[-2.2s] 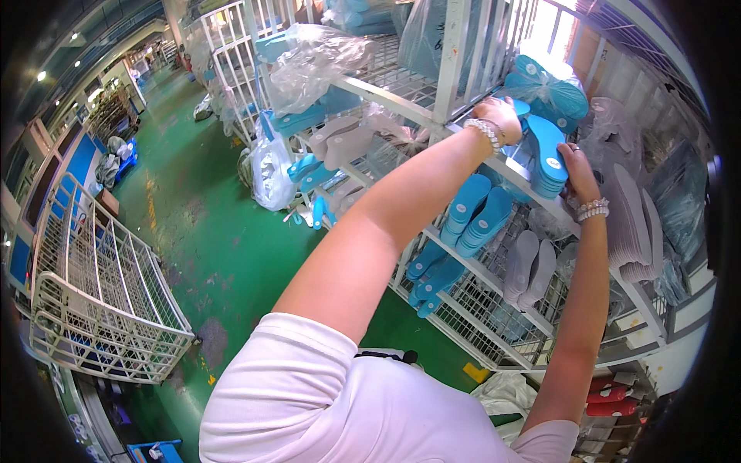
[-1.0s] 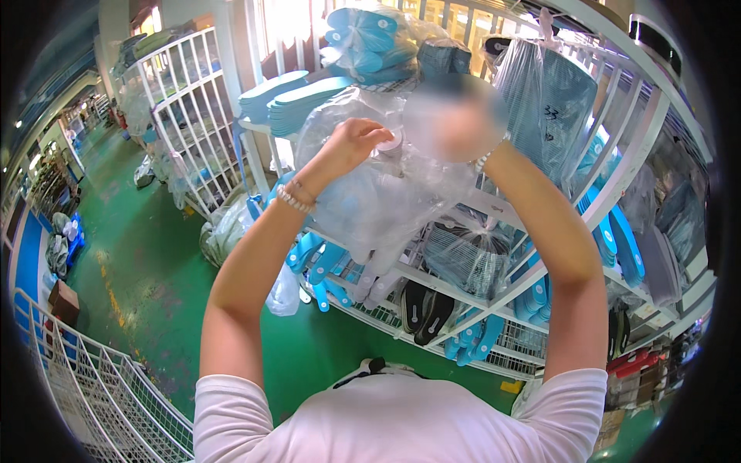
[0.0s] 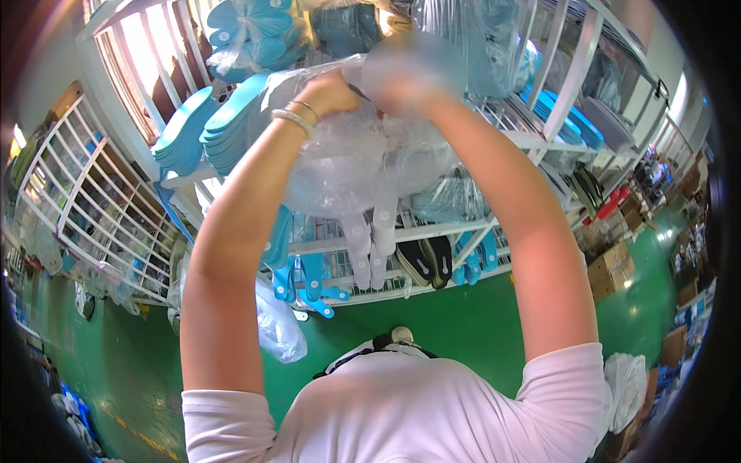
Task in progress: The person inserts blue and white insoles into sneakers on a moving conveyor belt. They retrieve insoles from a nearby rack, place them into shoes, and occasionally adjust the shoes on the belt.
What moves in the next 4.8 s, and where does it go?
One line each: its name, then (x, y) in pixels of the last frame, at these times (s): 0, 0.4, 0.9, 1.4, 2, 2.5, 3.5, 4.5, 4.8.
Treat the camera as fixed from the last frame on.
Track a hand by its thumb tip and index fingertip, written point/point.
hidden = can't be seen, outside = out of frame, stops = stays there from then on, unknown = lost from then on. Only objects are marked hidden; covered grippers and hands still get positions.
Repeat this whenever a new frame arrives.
clear plastic bag: (365, 156) (377, 180) (380, 186) (381, 183) (376, 180) (414, 122) (253, 313) (213, 290) (234, 321)
stack of white insoles: hidden (337, 106) (359, 84) (304, 52) (291, 69) (136, 424) (254, 363) outside outside
stack of white insoles: hidden hidden (443, 127) (461, 48) (160, 264) (83, 392) hidden (225, 457) outside
left hand: (351, 104)/(337, 95) (304, 142)/(304, 86) (319, 105)/(308, 72) (306, 91)/(289, 73) (310, 81)/(302, 67) (167, 411)/(132, 374) (241, 358)/(246, 354) outside/(257, 457) outside
right hand: (378, 98)/(383, 99) (379, 77)/(379, 71) (460, 134)/(451, 128) (505, 108)/(498, 82) (351, 136)/(358, 78) (491, 130)/(477, 121) (269, 310)/(274, 304) (229, 271)/(233, 264) (217, 288)/(221, 278)

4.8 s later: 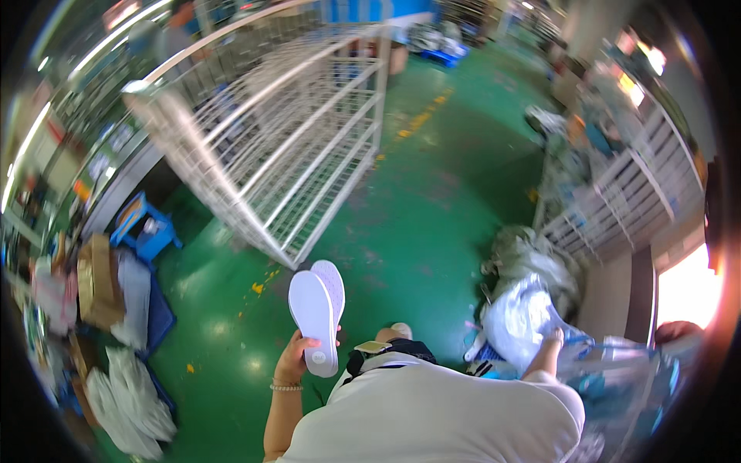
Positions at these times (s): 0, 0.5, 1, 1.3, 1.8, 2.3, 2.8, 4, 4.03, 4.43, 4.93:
stack of white insoles: (314, 322) (116, 247) (82, 214) (85, 178) (95, 158) (117, 142) (139, 141) (135, 133) stops
stack of white insoles: (331, 289) (133, 236) (97, 212) (102, 174) (126, 153) (139, 136) (148, 136) (143, 126) stops
white and lavender sneaker: hidden hidden (91, 173) (91, 173) (91, 173) (91, 173) (91, 173) (103, 166) (104, 164) (121, 148) (115, 150)
left hand: (317, 341)/(328, 320) (161, 266)/(149, 257) (116, 234)/(108, 228) (104, 198)/(108, 190) (109, 177)/(105, 175) (131, 155)/(125, 155) (149, 150)/(147, 156) (109, 172)/(107, 174) (111, 170)/(109, 171) (129, 147)/(127, 151) (118, 150)/(117, 151)
right hand: (558, 325)/(560, 330) (180, 262)/(177, 242) (105, 232)/(109, 221) (109, 179)/(114, 185) (128, 154)/(136, 156) (140, 143)/(151, 132) (151, 147)/(158, 138) (142, 145)/(147, 138) (142, 144)/(146, 137) (134, 139)/(137, 136) (117, 139)/(117, 140)

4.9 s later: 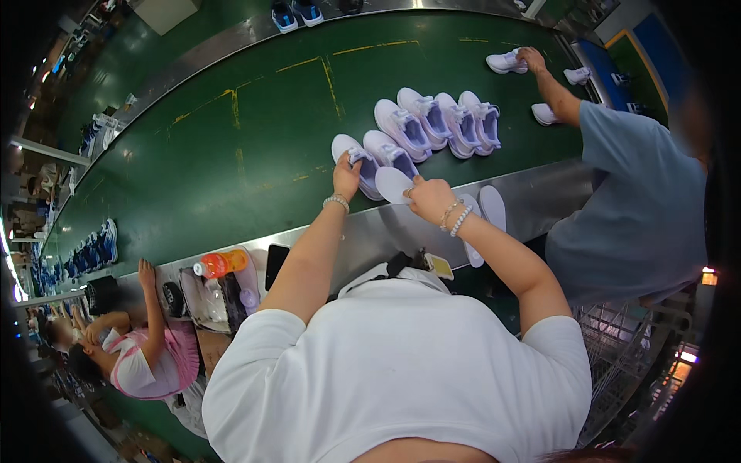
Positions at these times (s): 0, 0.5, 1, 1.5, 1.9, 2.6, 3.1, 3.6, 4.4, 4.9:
white and lavender sneaker: (355, 164) (335, 169) (345, 168) (351, 165) (337, 170) (342, 176) (337, 167) (318, 168) stops
white and lavender sneaker: (390, 155) (390, 155) (390, 155) (390, 155) (390, 155) (390, 155) (390, 155) (376, 169) (369, 164) (371, 164)
white insole: hidden hidden hidden hidden hidden hidden (500, 213) (419, 201) hidden hidden
left hand: (360, 161)/(350, 153) (337, 183)/(333, 171) (335, 181)/(335, 167) (339, 192)/(332, 175) (340, 194)/(338, 194) (349, 204)/(346, 205) (349, 194)/(342, 178) (369, 161)/(363, 164) (365, 177)/(363, 165) (367, 177)/(365, 166)
right hand: (415, 204)/(411, 198) (348, 196)/(351, 198) (335, 180)/(336, 173) (364, 206)/(361, 194) (354, 209)/(353, 203) (479, 187)/(479, 179) (496, 231)/(513, 221) (419, 201)/(418, 196) (364, 174)/(365, 169) (370, 174)/(369, 167)

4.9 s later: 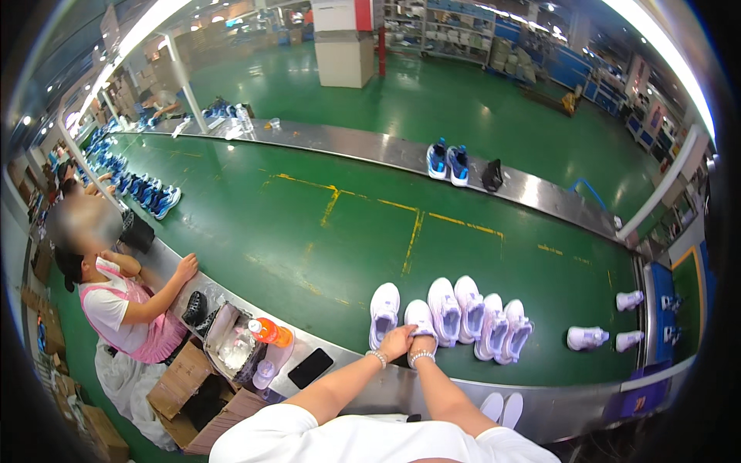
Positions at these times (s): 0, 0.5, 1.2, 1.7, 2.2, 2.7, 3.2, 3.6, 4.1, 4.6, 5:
white and lavender sneaker: (420, 326) (416, 331) (409, 328) (407, 331) (403, 327) (406, 329) (407, 332) (406, 328) (400, 331) (393, 328) (393, 329)
left hand: (412, 337)/(415, 327) (407, 346)/(408, 333) (407, 363)/(402, 357) (390, 346)/(384, 341) (387, 338)/(385, 330) (398, 356)/(389, 346) (397, 355)/(394, 346) (389, 348)/(389, 349) (386, 355)/(382, 354) (407, 354)/(402, 347) (407, 359)/(400, 352)
right hand: (414, 332)/(416, 327) (420, 367)/(423, 356) (412, 367)/(415, 363) (420, 358)/(426, 354) (403, 361)/(407, 354) (415, 367)/(416, 360) (411, 379)/(408, 369) (407, 372)/(404, 364) (422, 364)/(415, 353) (460, 381)/(453, 378) (493, 371)/(488, 369)

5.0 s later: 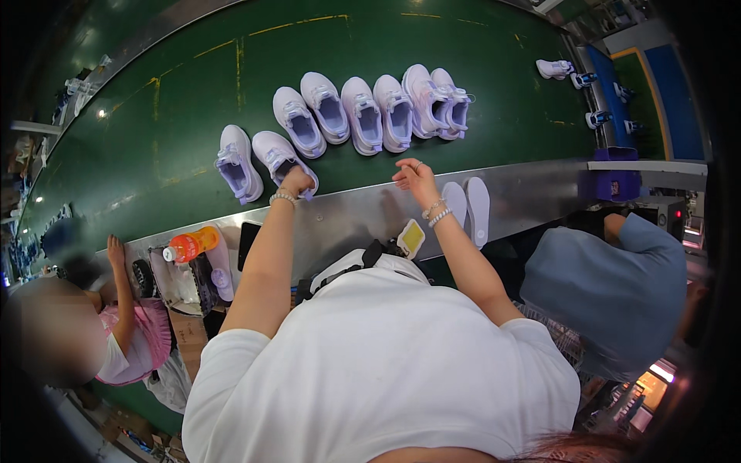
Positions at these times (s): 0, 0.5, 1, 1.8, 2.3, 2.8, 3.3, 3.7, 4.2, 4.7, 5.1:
white and lavender sneaker: (237, 163) (233, 162) (231, 173) (221, 164) (235, 177) (220, 181) stops
white and lavender sneaker: (282, 162) (246, 155) stops
white and lavender sneaker: (299, 122) (299, 122) (299, 122) (299, 122) (299, 122) (299, 122) (289, 117) (339, 146) (331, 145) stops
white and lavender sneaker: (424, 101) (424, 101) (421, 96) (421, 98) (454, 107) stops
white insole: hidden hidden hidden hidden hidden hidden (466, 207) (468, 199) (343, 154) hidden hidden
left hand: (313, 184)/(305, 180) (251, 180)/(240, 176) (256, 199)/(245, 198) (253, 171)/(243, 163) (256, 207)/(241, 205) (290, 133)/(271, 127) (319, 127)/(308, 126) (356, 161)/(341, 151) (329, 132)/(321, 141) (318, 153)/(316, 141) (315, 161)/(304, 149)
right hand: (403, 165)/(397, 165) (393, 179)/(388, 179) (413, 136)/(420, 119) (433, 136)/(438, 121) (472, 132)/(477, 117) (474, 187)/(485, 171) (459, 233)/(477, 205) (466, 217)/(473, 196) (356, 161)/(360, 159) (316, 149)/(316, 146) (328, 171)/(327, 164)

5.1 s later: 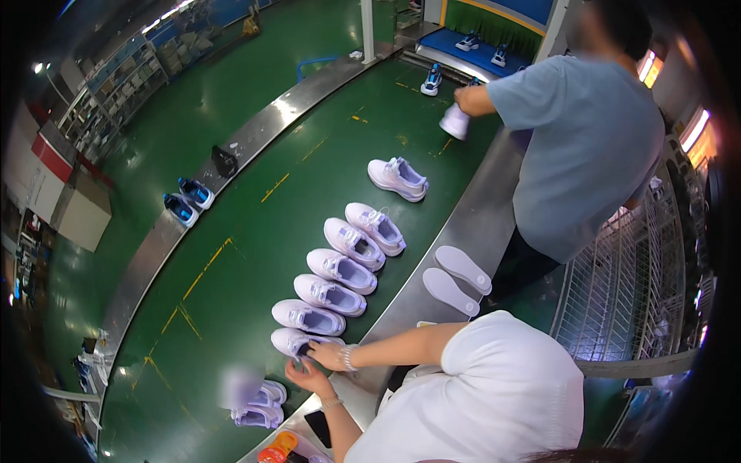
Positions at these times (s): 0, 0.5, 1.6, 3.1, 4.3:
white and lavender sneaker: (303, 344) (294, 349) (300, 350) (283, 353) (283, 353)
white insole: hidden hidden (459, 254) (314, 325) hidden
left hand: (303, 360)/(289, 358) (305, 350)/(302, 349) (329, 358)/(319, 358) (299, 324)/(297, 325) (304, 331)/(295, 322)
right hand: (318, 358)/(315, 353) (329, 365)/(325, 362) (469, 271)/(472, 246) (323, 331)/(325, 326) (311, 324)/(314, 321)

